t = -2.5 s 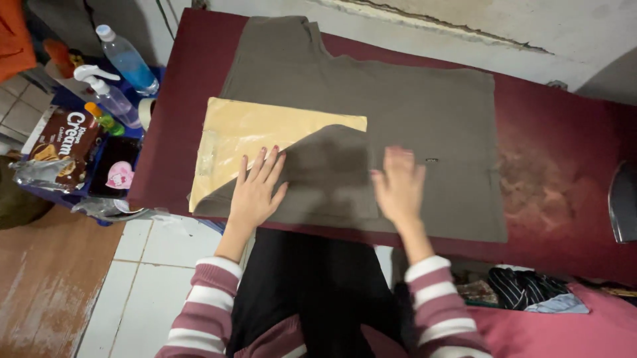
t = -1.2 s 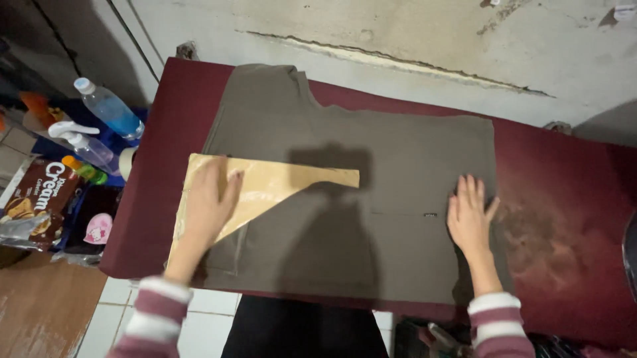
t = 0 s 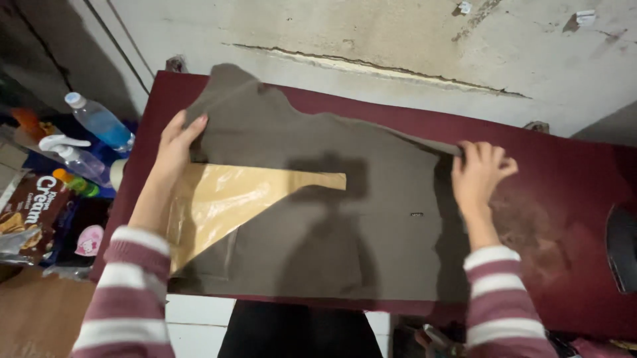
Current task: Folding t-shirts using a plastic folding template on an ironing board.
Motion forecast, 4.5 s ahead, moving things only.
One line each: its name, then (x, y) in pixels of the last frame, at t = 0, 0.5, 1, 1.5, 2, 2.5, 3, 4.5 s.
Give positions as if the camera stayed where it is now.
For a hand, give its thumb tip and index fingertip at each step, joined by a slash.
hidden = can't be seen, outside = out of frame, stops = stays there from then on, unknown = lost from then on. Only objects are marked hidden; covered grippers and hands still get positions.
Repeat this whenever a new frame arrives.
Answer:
olive gray t-shirt: (328, 209) (336, 224) (330, 224) (332, 222) (341, 223) (338, 230) (333, 225) (331, 220)
left hand: (204, 122)/(205, 115) (201, 237)/(190, 219) (303, 193)/(291, 165) (301, 195)/(289, 169) (217, 149)/(173, 140) (206, 202)/(198, 197) (222, 345)/(229, 331) (209, 324)/(226, 320)
right hand: (460, 157)/(462, 147) (488, 234)/(480, 225) (341, 196)/(345, 173) (461, 196)/(484, 183) (442, 202)/(455, 183) (443, 201)/(455, 184) (387, 230)/(389, 222) (263, 313)/(252, 291)

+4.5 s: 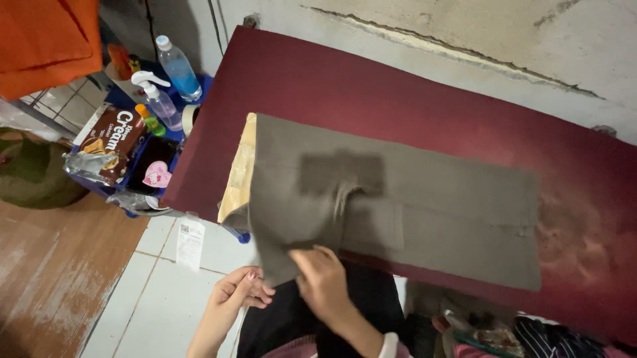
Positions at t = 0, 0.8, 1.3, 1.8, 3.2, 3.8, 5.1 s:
olive gray t-shirt: (378, 199) (380, 209) (396, 208) (383, 210) (385, 204) (380, 190) (319, 198)
left hand: (251, 274)/(265, 274) (261, 256)/(270, 247) (343, 162)/(330, 135) (340, 168)/(327, 142) (397, 230)/(397, 199) (391, 227)/(396, 195) (227, 201)/(219, 185)
right hand: (302, 274)/(296, 251) (408, 174)/(410, 187) (359, 175)/(368, 155) (498, 211)/(518, 200) (526, 226)/(531, 233) (476, 172)/(477, 156) (393, 221)/(396, 211)

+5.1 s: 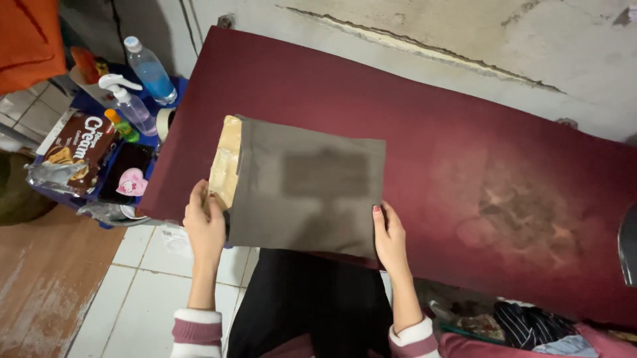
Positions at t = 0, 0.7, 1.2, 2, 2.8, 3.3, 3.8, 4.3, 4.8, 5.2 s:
olive gray t-shirt: (307, 191) (405, 209) (409, 205) (404, 205) (393, 206) (405, 207) (396, 204) (400, 200) (403, 203) (410, 201)
yellow plastic folding template: (226, 164) (334, 222) (336, 233) (319, 194) (323, 180) stops
left hand: (214, 198)/(205, 182) (328, 235)/(319, 214) (353, 187)/(337, 186) (360, 193)/(338, 164) (370, 197)/(345, 168) (350, 193)/(343, 165) (348, 192)/(341, 165) (392, 213)/(376, 182) (374, 208)/(360, 180) (353, 204)/(355, 185)
right hand: (379, 209)/(381, 200) (412, 270)/(438, 230) (375, 276)/(375, 247) (338, 289)/(347, 250) (440, 144)/(445, 143) (379, 178)/(393, 159) (452, 219)/(462, 196) (471, 244)/(478, 219) (454, 251)/(462, 222) (353, 292)/(340, 265)

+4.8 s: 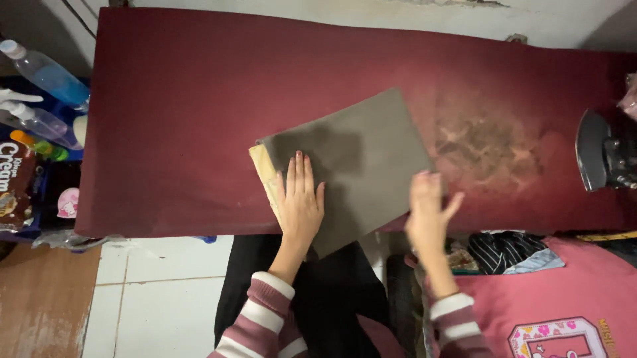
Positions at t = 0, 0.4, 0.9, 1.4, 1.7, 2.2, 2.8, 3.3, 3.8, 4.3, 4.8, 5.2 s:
olive gray t-shirt: (353, 171) (357, 168) (350, 176) (352, 179) (353, 178) (382, 169) (337, 170) (328, 166) (327, 178) (327, 255) (314, 175) (312, 171)
yellow plastic folding template: (266, 177) (266, 177) (275, 203) (272, 207) (207, 249) (195, 223) (433, 204) stops
left hand: (322, 183)/(301, 157) (298, 183)/(297, 163) (289, 225)/(283, 226) (274, 240)/(269, 229) (159, 295)/(149, 284) (148, 276)/(139, 253) (345, 144)/(344, 120) (301, 134)/(289, 112) (267, 153)/(261, 139) (240, 268)/(256, 257) (193, 123)/(210, 94) (291, 186)/(269, 157)
right hand: (416, 209)/(418, 178) (315, 273)/(295, 250) (383, 149)/(389, 127) (388, 151)/(391, 130) (387, 153)/(392, 131) (297, 225)/(308, 186) (295, 252)/(299, 213) (310, 236)/(299, 211) (326, 254)/(309, 228) (416, 310)/(401, 274) (400, 120)/(409, 99) (335, 170)/(350, 144)

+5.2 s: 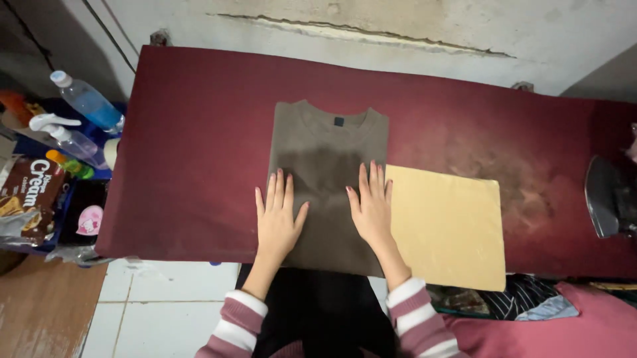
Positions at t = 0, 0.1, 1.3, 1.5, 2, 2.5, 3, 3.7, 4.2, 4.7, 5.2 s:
olive gray t-shirt: (326, 189) (327, 186) (325, 186) (323, 186) (323, 181) (321, 181) (319, 190) (312, 214) (304, 234) (292, 217) (198, 109)
left hand: (306, 204)/(287, 175) (305, 208)/(286, 179) (273, 123)/(269, 119) (268, 159)/(261, 147) (255, 246)/(252, 239) (250, 254)/(253, 250) (242, 260)/(247, 256) (283, 270)/(288, 262) (245, 281)/(253, 274) (212, 272)/(203, 253) (127, 171)/(126, 163)
right hand: (348, 189)/(363, 165) (348, 197)/(362, 172) (351, 236)/(362, 210) (351, 236)/(362, 209) (369, 251)/(381, 231) (379, 264)/(375, 262) (384, 275)/(381, 275) (380, 255)/(372, 253) (369, 211)/(363, 200) (362, 178)/(360, 163) (259, 76)/(263, 72)

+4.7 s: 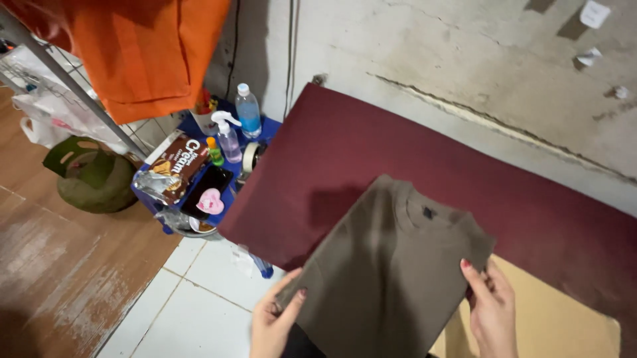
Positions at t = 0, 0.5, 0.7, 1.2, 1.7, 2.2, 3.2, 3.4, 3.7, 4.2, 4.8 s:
olive gray t-shirt: (388, 273) (332, 150) (327, 151) (331, 151) (330, 148) (329, 150) (329, 150) (329, 151) (329, 151) (331, 149) (332, 147)
left hand: (302, 294)/(299, 273) (260, 179)/(259, 171) (254, 186)/(253, 180) (252, 187)/(254, 185) (251, 185)/(253, 183) (247, 185)/(250, 183) (250, 187)/(252, 186) (246, 189)/(247, 186) (252, 189)/(253, 188) stops
right hand: (468, 265)/(467, 249) (392, 140)/(393, 137) (376, 186)/(376, 185) (355, 224)/(352, 230) (353, 227)/(353, 224) (355, 226)/(353, 225) (357, 229)/(354, 228) stops

